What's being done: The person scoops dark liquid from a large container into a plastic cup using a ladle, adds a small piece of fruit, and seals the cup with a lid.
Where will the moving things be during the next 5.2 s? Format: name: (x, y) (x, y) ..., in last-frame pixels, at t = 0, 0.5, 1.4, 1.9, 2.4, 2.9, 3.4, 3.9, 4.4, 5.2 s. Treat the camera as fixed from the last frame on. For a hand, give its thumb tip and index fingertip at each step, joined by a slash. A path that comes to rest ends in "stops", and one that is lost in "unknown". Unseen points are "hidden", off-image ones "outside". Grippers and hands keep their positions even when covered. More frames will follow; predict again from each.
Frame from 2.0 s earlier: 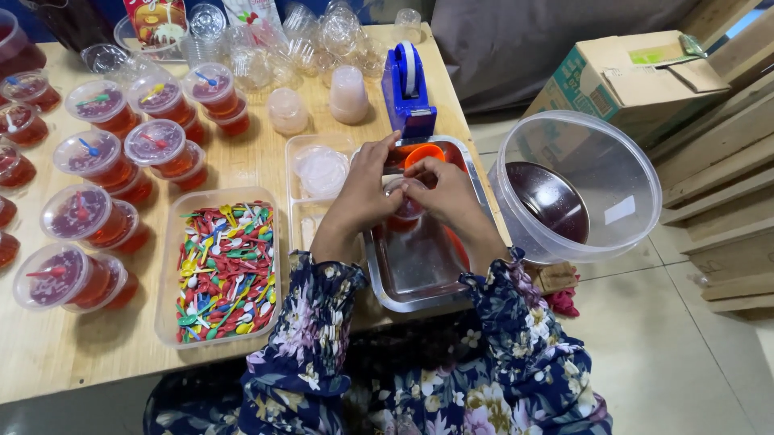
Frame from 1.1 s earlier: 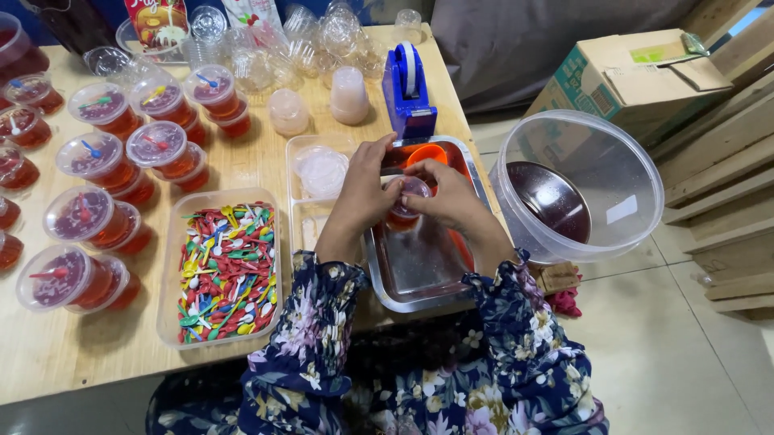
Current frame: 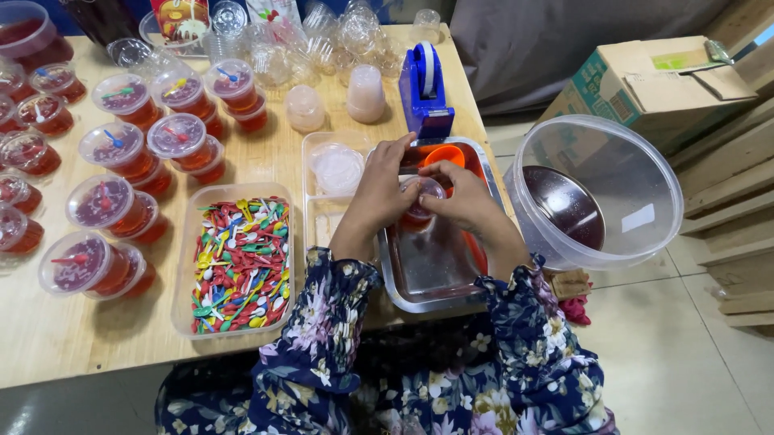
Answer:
right hand: (419, 204)/(419, 174) (422, 187)/(420, 174) (420, 202)/(418, 174) (423, 187)/(419, 175) (416, 197)/(421, 175) (421, 185)/(421, 174) (419, 183)/(421, 173) (419, 193)/(419, 172) stops

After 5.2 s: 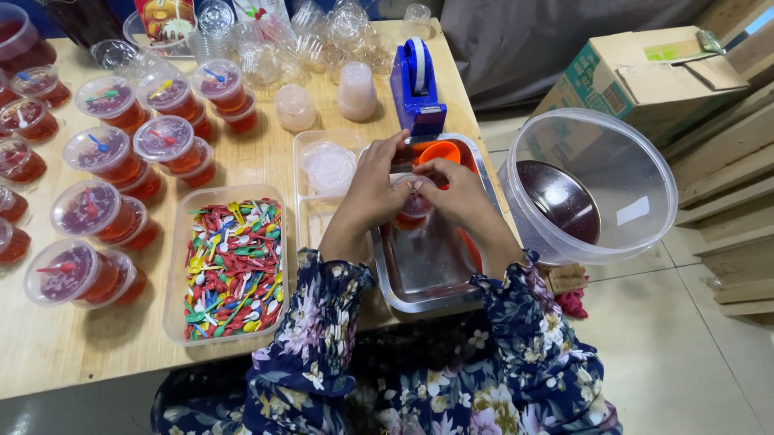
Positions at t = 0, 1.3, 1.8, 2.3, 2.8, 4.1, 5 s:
small lidded cup of red liquid: (412, 202) (412, 202) (412, 201) (416, 203) (410, 200) (258, 148) (241, 152)
left hand: (409, 188)/(408, 130) (412, 195)/(412, 134) (410, 198)/(413, 139) (404, 196)/(406, 153) (419, 218)/(390, 185) (189, 125)/(219, 137) (252, 84)/(268, 99)
right hand: (415, 187)/(412, 171) (415, 186)/(414, 172) (424, 181)/(419, 175) (425, 177)/(422, 175) (427, 176)/(423, 173) (281, 132)/(274, 129) (285, 117)/(291, 84)

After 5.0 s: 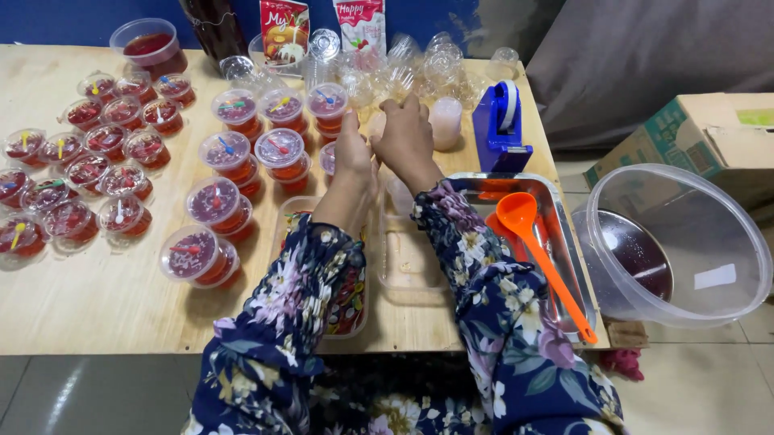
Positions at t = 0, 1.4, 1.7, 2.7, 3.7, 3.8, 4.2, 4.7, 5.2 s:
small clear plastic cup: hidden (478, 173) (484, 182) (495, 187) (491, 182) stops
orange plastic ladle: (539, 256) (524, 256) (519, 254) (606, 215) (604, 218) (602, 224) (603, 222) (601, 223) (608, 218)
left hand: (354, 106)/(360, 118) (501, 196)/(461, 145) (499, 208)/(471, 148) (504, 211)/(487, 152) (507, 205)/(477, 150) (507, 204)/(478, 151) (506, 202)/(475, 150) stops
right hand: (375, 137)/(385, 108) (545, 256)/(528, 247) (526, 262)/(524, 265) (610, 210)/(610, 210) (607, 215)/(612, 211) (600, 223)/(604, 224) (602, 222)/(603, 239) (605, 223)/(604, 221) (603, 217)/(607, 233)

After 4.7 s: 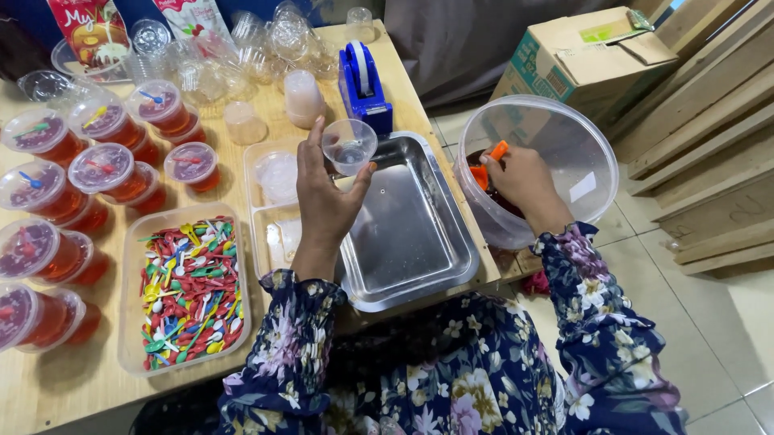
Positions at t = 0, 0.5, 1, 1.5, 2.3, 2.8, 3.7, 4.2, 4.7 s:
orange plastic ladle: (487, 163) (491, 157) (488, 165) (491, 157) (487, 163) (486, 159) (492, 155) (502, 148) (537, 138)
right hand: (485, 162)/(486, 160) (481, 156)/(491, 171) (479, 167)/(482, 167) (486, 150)/(491, 157) (478, 165)/(488, 172) (488, 154)/(492, 152) (492, 143)/(498, 150) (504, 132)/(504, 150) (568, 113)/(546, 130)

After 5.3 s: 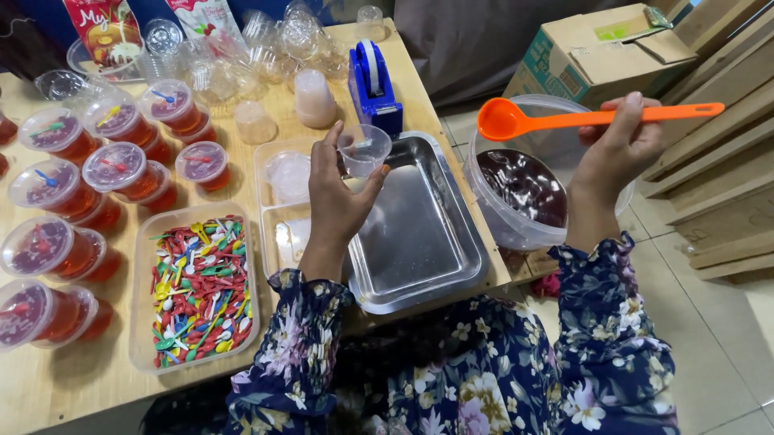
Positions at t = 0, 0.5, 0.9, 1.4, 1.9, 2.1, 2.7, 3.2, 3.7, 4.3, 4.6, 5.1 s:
orange plastic ladle: (580, 118) (465, 107) (405, 150) (566, 118) (500, 157) (505, 153) (551, 142) (582, 129) (486, 96) (464, 124) (565, 122) (504, 161)
right hand: (639, 97)/(610, 108) (494, 92)/(482, 96) (415, 178)/(412, 163) (599, 97)/(585, 104) (497, 150)/(513, 169) (505, 144)/(509, 156) (591, 115)/(567, 129) (640, 107)/(614, 118) (525, 70)/(509, 80) (494, 117)/(478, 121) (608, 92)/(583, 107) (500, 154)/(508, 160)

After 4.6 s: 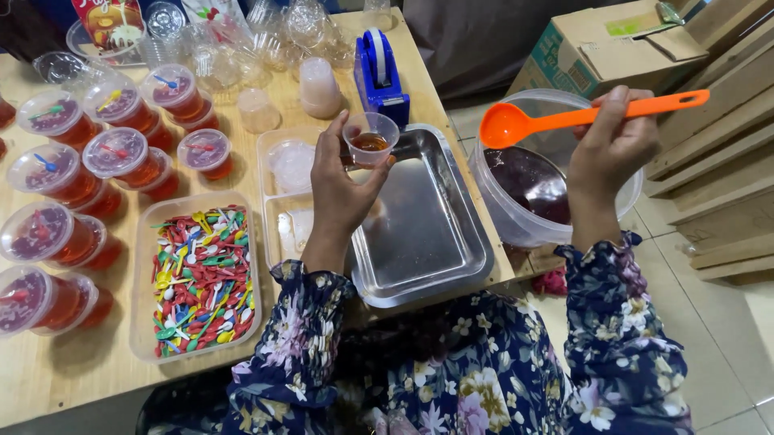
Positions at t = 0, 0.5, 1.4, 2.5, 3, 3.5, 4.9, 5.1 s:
orange plastic ladle: (577, 117) (510, 157) (564, 139) (507, 85) (422, 135) (584, 112) (512, 153) (520, 146)
right hand: (623, 87)/(596, 103) (507, 149)/(515, 155) (608, 110)/(583, 125) (555, 50)/(533, 71) (431, 150)/(432, 142) (629, 89)/(609, 98) (504, 149)/(513, 158) (514, 135)/(518, 148)

